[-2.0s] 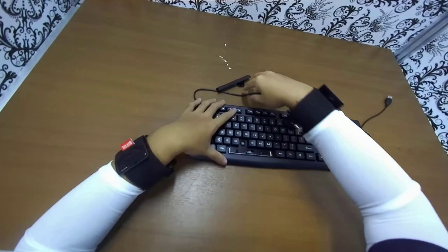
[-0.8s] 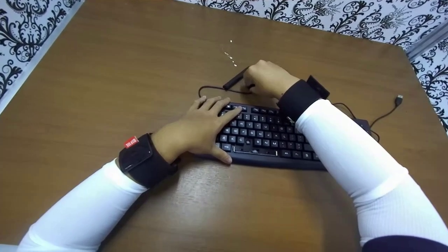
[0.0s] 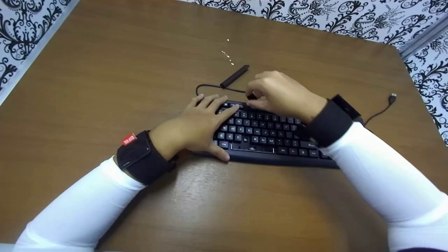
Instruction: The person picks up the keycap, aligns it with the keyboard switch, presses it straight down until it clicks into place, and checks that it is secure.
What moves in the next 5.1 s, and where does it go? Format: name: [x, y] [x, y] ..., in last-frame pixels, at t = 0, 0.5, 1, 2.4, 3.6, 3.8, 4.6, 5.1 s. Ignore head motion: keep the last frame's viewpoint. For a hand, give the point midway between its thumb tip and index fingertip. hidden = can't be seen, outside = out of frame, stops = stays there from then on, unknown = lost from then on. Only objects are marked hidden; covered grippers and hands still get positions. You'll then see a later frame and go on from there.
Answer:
small black keycap: [252, 97] [260, 117] [264, 122] [248, 139] stops
right hand: [249, 104] [255, 122] [260, 128] [247, 141] [245, 142] [244, 142] [259, 137] [276, 132]

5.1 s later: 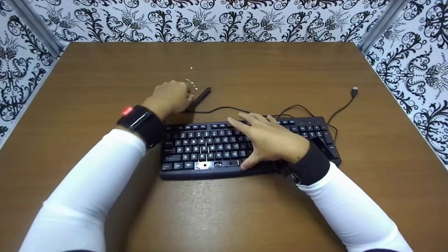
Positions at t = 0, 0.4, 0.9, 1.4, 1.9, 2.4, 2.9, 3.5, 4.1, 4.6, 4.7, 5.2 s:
long black spacebar keycap: [199, 99] [200, 99] [197, 98] [205, 109] [217, 152] [219, 162] stops
left hand: [193, 99] [196, 103] [193, 103] [200, 114] [213, 152] [215, 165] [217, 163] [222, 164] [221, 165] [224, 164] [221, 165] [219, 164]

